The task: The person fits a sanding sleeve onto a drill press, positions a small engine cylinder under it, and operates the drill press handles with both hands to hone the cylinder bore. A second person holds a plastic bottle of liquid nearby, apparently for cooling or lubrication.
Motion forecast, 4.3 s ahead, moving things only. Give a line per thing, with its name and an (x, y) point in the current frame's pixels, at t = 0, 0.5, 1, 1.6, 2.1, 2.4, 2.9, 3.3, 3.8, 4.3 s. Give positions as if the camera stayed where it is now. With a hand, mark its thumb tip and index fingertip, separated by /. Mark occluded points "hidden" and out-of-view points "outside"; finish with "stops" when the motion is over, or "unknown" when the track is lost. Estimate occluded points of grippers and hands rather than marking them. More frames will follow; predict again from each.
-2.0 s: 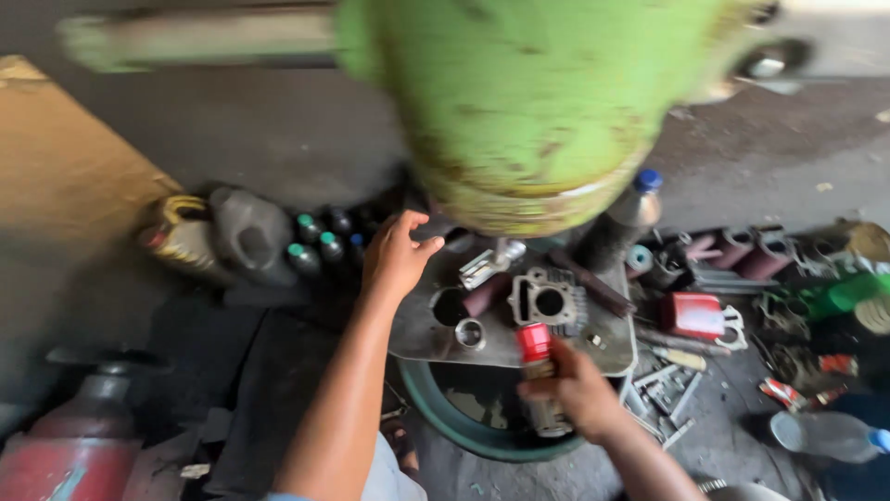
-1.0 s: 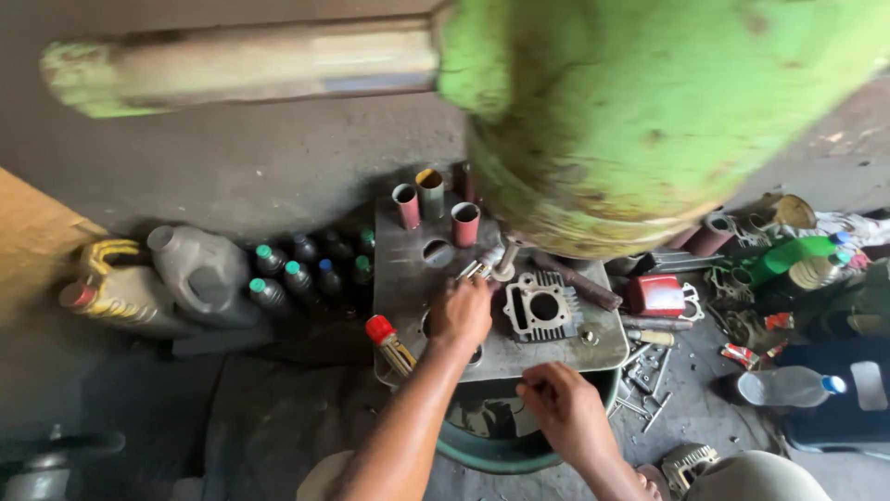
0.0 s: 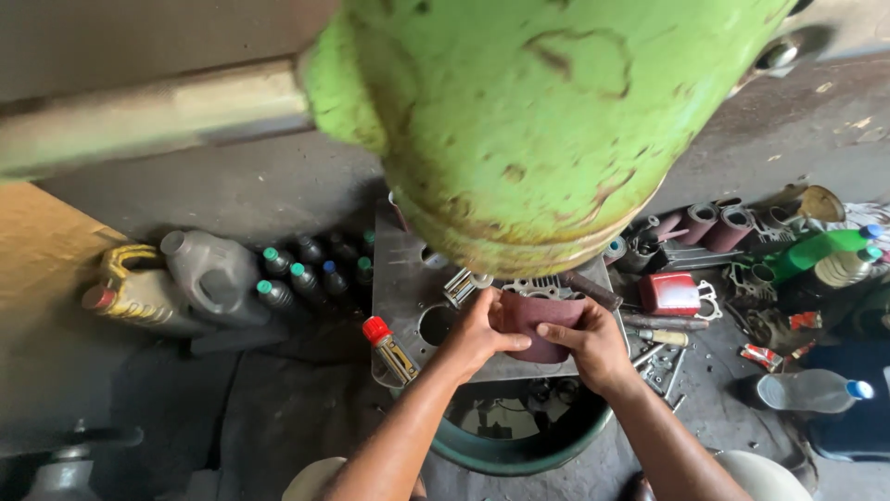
maroon sandpaper sleeve: (538, 327) (528, 331) (500, 363) (532, 357) (550, 329) (579, 320) (557, 319) (532, 353) (554, 368) (516, 333)
maroon sandpaper sleeve: hidden hidden hidden hidden hidden hidden (436, 274) (557, 417) (546, 418) (534, 379)
left hand: (525, 344)/(516, 302) (496, 301)/(489, 280) (457, 327)/(482, 320) (518, 344)/(513, 324) (487, 305)/(473, 282) (454, 216)/(438, 207) (432, 281)/(417, 279) (531, 407)/(533, 388) (528, 381)/(515, 342) (523, 371)/(508, 338)
right hand: (542, 331)/(546, 307) (526, 341)/(520, 316) (504, 377)/(503, 343) (537, 361)/(562, 311) (546, 344)/(548, 317) (569, 327)/(576, 300) (558, 346)/(564, 312) (542, 382)/(538, 346) (563, 399)/(552, 364) (551, 375)/(542, 343)

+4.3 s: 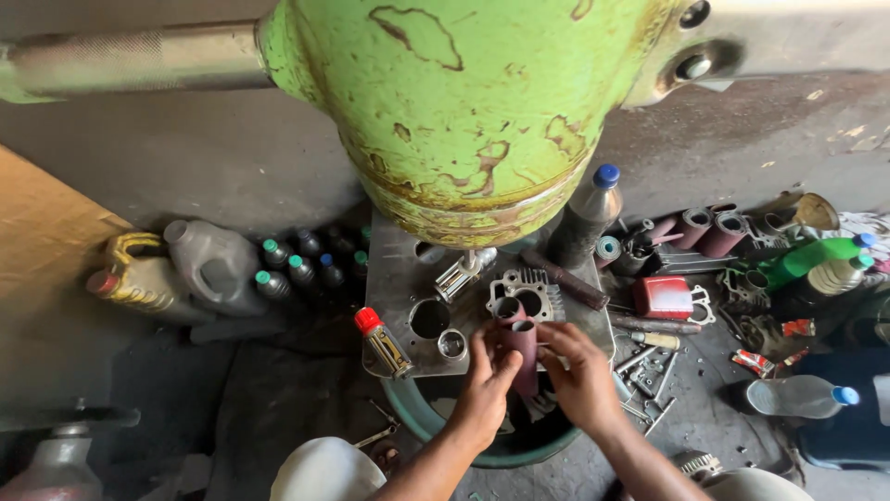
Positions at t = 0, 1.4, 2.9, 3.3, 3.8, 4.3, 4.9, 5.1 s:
maroon sandpaper sleeve: (509, 317) (535, 273) (464, 195) stops
maroon sandpaper roll with blue backing: (606, 250) (606, 250) (606, 250) (606, 250) (614, 271) (644, 269) (551, 428) (522, 435)
left hand: (514, 353)/(501, 322) (495, 334)/(470, 299) (506, 370)/(485, 342) (501, 354)/(499, 322) (464, 396)/(463, 368) (500, 350)/(497, 329) (547, 434)/(545, 381) (538, 466)/(504, 389)
right hand: (540, 358)/(533, 328) (524, 285)/(542, 258) (523, 250)/(532, 233) (644, 326)/(649, 322) (606, 285)/(613, 279) (651, 291)/(655, 283) (601, 400)/(587, 363) (585, 430)/(558, 381)

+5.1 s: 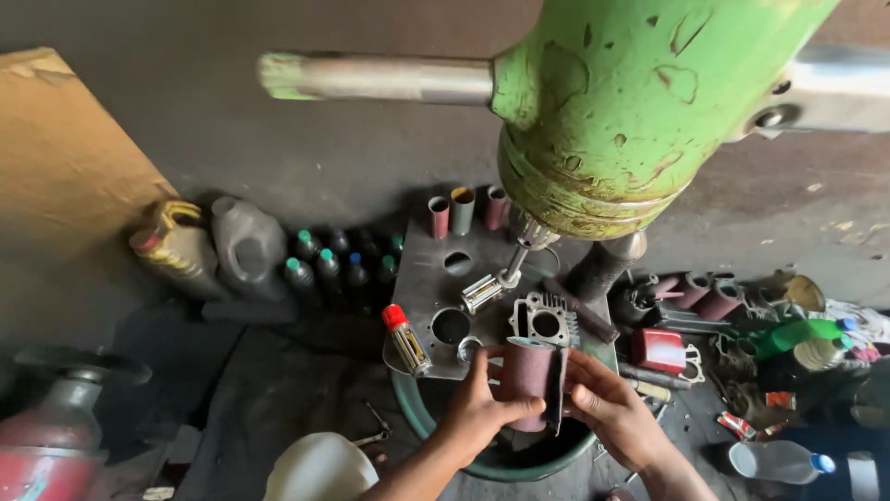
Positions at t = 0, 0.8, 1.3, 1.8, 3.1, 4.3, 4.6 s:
maroon sandpaper roll with blue backing: (530, 384) (499, 383) (496, 397) (492, 429) (475, 461) (467, 466) (473, 470)
maroon sandpaper piece with blue backing: hidden (567, 386) (565, 397) (555, 415) (549, 462) (526, 467) (528, 449)
left hand: (544, 409)/(514, 354) (515, 390)/(500, 354) (499, 411)/(495, 344) (517, 413)/(496, 368) (518, 418)/(511, 413) (519, 408)/(503, 417) (507, 351)/(484, 372)
right hand: (583, 386)/(560, 353) (582, 388)/(574, 373) (563, 405)/(555, 376) (552, 423)/(543, 394) (526, 424)/(527, 414) (513, 444)/(521, 435) (509, 462)/(507, 445)

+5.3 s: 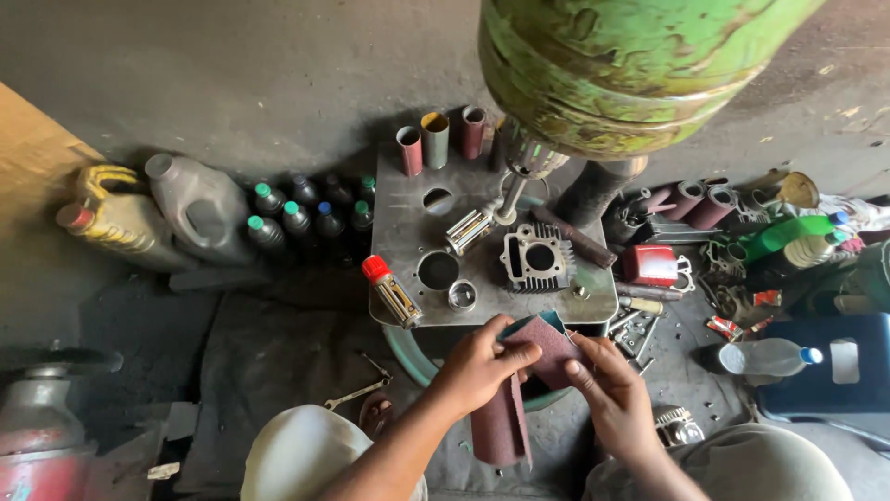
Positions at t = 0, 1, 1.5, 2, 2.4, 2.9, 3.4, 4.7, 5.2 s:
red-capped metal honing tool: (391, 291) (391, 291) (391, 291) (391, 291) (391, 291) (391, 291) (391, 291) hidden (518, 337)
maroon sandpaper roll with blue backing: (498, 422) (725, 310) (644, 249) (641, 242) (638, 232) stops
maroon sandpaper piece with blue backing: (542, 348) (465, 289) (416, 330) (385, 356) (526, 283) (520, 345) (481, 330) (347, 292) (470, 345)
left hand: (539, 357)/(524, 335) (455, 295)/(454, 286) unknown
right hand: (575, 366)/(571, 338) (711, 328)/(723, 312) (628, 270)/(633, 244) (598, 234)/(598, 213) (697, 196)/(705, 194) (554, 350)/(558, 345) (561, 469)/(543, 452) (391, 312)/(401, 290) (511, 344)/(507, 321)

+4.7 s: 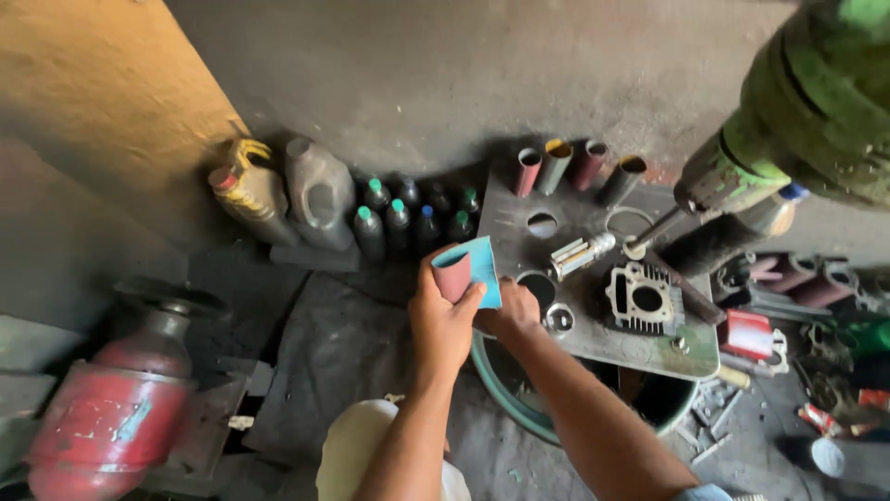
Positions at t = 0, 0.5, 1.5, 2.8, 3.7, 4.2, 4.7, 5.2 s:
red-capped metal honing tool: hidden (598, 360) (634, 395) (621, 444) (605, 374) (610, 393) (624, 396) (624, 338)
maroon sandpaper piece with blue backing: (463, 274) (554, 353) (647, 427) hidden (617, 408) (622, 425) (633, 425) (647, 365)
left hand: (484, 285)/(455, 250) (557, 375)/(556, 325) (659, 433)/(659, 394) (618, 416)/(640, 401) (654, 419)/(641, 365) (646, 432)/(659, 406) (658, 442)/(663, 417) (670, 376)/(646, 320)
right hand: (474, 310)/(486, 293) (598, 360)/(594, 340) (719, 370)/(681, 361) (640, 452)/(650, 444) (630, 389)/(630, 373) (628, 409)/(642, 361) (659, 412)/(629, 358) (675, 375)/(696, 317)

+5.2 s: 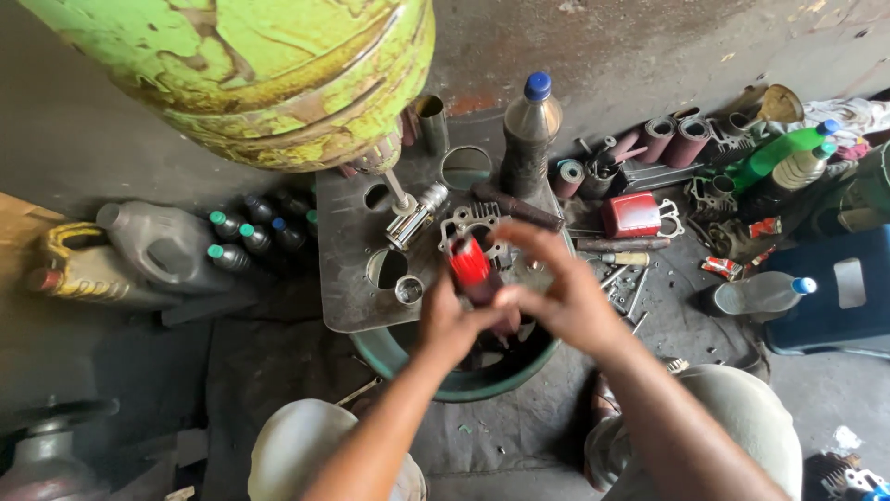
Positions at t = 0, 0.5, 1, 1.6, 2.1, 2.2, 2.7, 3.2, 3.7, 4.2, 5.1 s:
red-capped metal honing tool: (477, 278) (461, 240) (492, 220) (503, 350) (457, 325) (450, 318) (449, 305) (508, 329) (487, 317) (484, 273) (474, 211)
maroon sandpaper piece with blue backing: (491, 302) (479, 239) (489, 233) (472, 298) (457, 357) (452, 348) (453, 336) (494, 327) (483, 350) (488, 306) (477, 231)
left hand: (512, 304)/(478, 256) (483, 260)/(460, 220) (504, 244)/(495, 193) (495, 323)/(490, 317) (484, 352)/(477, 338) (479, 342)/(471, 330) (481, 324)/(469, 307) (478, 312)/(478, 303) (502, 359)/(510, 333) (513, 304)/(503, 271) (491, 240)/(476, 198)
right hand: (499, 309)/(501, 240) (589, 221)/(599, 196) (549, 225)/(556, 205) (513, 390)/(505, 375) (531, 260)/(533, 237) (531, 263)/(533, 246) (586, 258)/(592, 233) (518, 360)/(513, 355) (511, 326)/(487, 249) (498, 284)/(480, 239) (536, 209)/(543, 175)

